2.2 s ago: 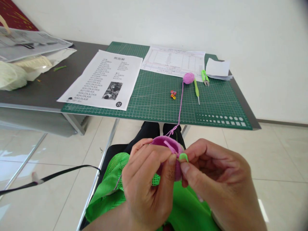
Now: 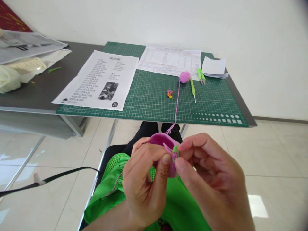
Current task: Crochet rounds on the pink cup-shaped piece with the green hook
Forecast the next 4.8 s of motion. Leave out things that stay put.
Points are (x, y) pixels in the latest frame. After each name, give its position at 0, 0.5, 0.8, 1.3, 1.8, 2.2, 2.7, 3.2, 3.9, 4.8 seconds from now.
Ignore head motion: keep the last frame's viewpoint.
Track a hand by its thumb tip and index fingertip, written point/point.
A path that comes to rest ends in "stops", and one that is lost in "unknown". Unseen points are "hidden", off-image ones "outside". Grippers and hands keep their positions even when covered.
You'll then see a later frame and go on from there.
pink crocheted cup-shaped piece: (166, 149) (175, 173) (177, 177) (179, 184) (178, 173) (173, 167) (175, 168) (175, 168) (183, 185) (187, 185)
green stitch marker: (176, 151) (181, 164) (182, 168) (184, 173) (185, 171) (182, 170) (185, 172) (188, 171) (191, 191) (191, 182)
left hand: (164, 155)/(175, 168) (171, 158)/(176, 172) (174, 162)/(178, 176) (179, 165)/(180, 179) (178, 164)/(181, 178) (173, 162)/(180, 176) (176, 163)/(182, 179) (178, 165)/(185, 181) (185, 172)/(184, 191) (178, 174)/(179, 167)
right hand: (176, 155)/(179, 153) (183, 158)/(183, 171) (187, 160)/(187, 175) (184, 170)/(181, 168) (174, 163)/(178, 159) (170, 161)/(175, 159) (180, 164)/(183, 158) (191, 172)/(190, 178) (194, 183)/(196, 191) (188, 183)/(196, 189)

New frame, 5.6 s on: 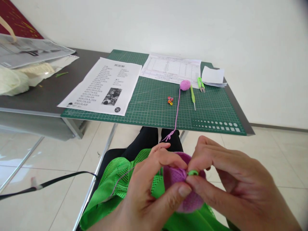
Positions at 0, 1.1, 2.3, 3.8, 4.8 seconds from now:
pink crocheted cup-shaped piece: (185, 182) (179, 183) (173, 159) (199, 169) (187, 179)
green stitch marker: (193, 174) (194, 181) (170, 104) stops
green crochet hook: (193, 96) (193, 96) (193, 96) (267, 170) (243, 182)
left hand: (188, 189)/(189, 172) (190, 187)/(187, 199) (163, 144)/(166, 150) (181, 165)/(185, 168) (171, 179)/(179, 158)
right hand: (188, 174)/(191, 188) (188, 180)/(200, 192) (203, 88)/(191, 106) (238, 142)/(213, 145) (188, 163)/(196, 181)

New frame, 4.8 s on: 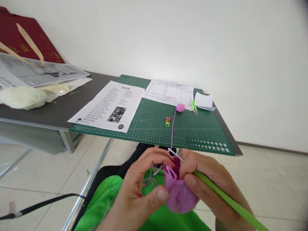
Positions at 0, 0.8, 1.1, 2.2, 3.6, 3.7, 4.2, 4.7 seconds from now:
pink crocheted cup-shaped piece: (180, 190) (179, 186) (181, 189) (184, 183) (232, 214) (219, 216) (213, 215) (202, 211)
green crochet hook: (221, 194) (237, 189) (245, 205) (215, 196) (266, 200) (251, 201) (248, 205) (234, 204)
left hand: (169, 188)/(175, 173) (179, 180)/(176, 192) (181, 179)/(178, 192) (163, 177)/(173, 182) (158, 178)/(164, 197) (163, 174)/(173, 194) (166, 176)/(169, 206) (154, 165)/(169, 159)
right hand: (181, 177)/(187, 193) (268, 207)/(204, 196) (223, 184)/(208, 213) (201, 184)/(183, 175) (231, 180)/(223, 197) (214, 179)/(205, 199) (214, 182)/(204, 200) (201, 180)/(193, 204)

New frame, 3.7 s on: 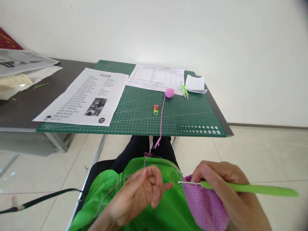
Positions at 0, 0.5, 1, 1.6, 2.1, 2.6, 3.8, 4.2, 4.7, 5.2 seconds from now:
pink crocheted cup-shaped piece: (205, 205) (199, 204) (188, 201) (177, 194) (176, 188) (167, 177) (171, 194) (172, 193) (173, 195) (173, 204)
green crochet hook: (238, 188) (235, 193) (222, 193) (213, 198) (210, 202) (188, 205) (205, 217) (206, 215) stops
left hand: (148, 168)/(159, 187) (150, 170)/(153, 203) (135, 161)/(152, 152) (154, 161)/(163, 160) (174, 183)/(172, 155) (170, 180)/(167, 152) (174, 190)/(170, 156) (173, 191)/(171, 157) (177, 193)/(171, 157) (177, 201)/(171, 157)
right hand: (200, 167)/(192, 188) (201, 170)/(191, 189) (187, 170)/(181, 194) (181, 168)/(174, 190) (182, 166)/(171, 176) (168, 179)/(165, 180) (178, 187)/(168, 196) (180, 183)/(170, 191) (179, 199)/(171, 201) outside/(160, 211)

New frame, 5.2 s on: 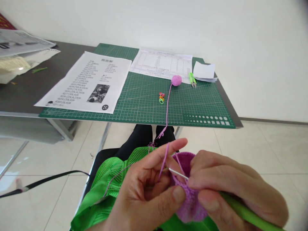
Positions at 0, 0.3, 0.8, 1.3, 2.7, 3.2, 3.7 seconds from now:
pink crocheted cup-shaped piece: (188, 190) (190, 197) (185, 192) (186, 193) (190, 177) (175, 161) (191, 192)
green crochet hook: (231, 203) hidden (225, 205) (227, 202) hidden hidden (203, 193)
left hand: (191, 187)/(181, 143) (197, 194)/(184, 146) (189, 191)/(178, 144) (190, 190)/(179, 145) (186, 187)/(183, 145) (180, 166)/(168, 135) (189, 178)/(180, 143)

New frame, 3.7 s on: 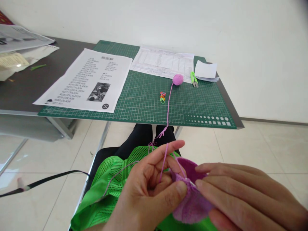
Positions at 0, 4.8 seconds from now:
pink crocheted cup-shaped piece: (193, 194) (211, 208)
green crochet hook: (205, 194) outside
left hand: (192, 180)/(182, 144) (217, 219)/(190, 138)
right hand: (202, 218)/(198, 195) (210, 227)/outside

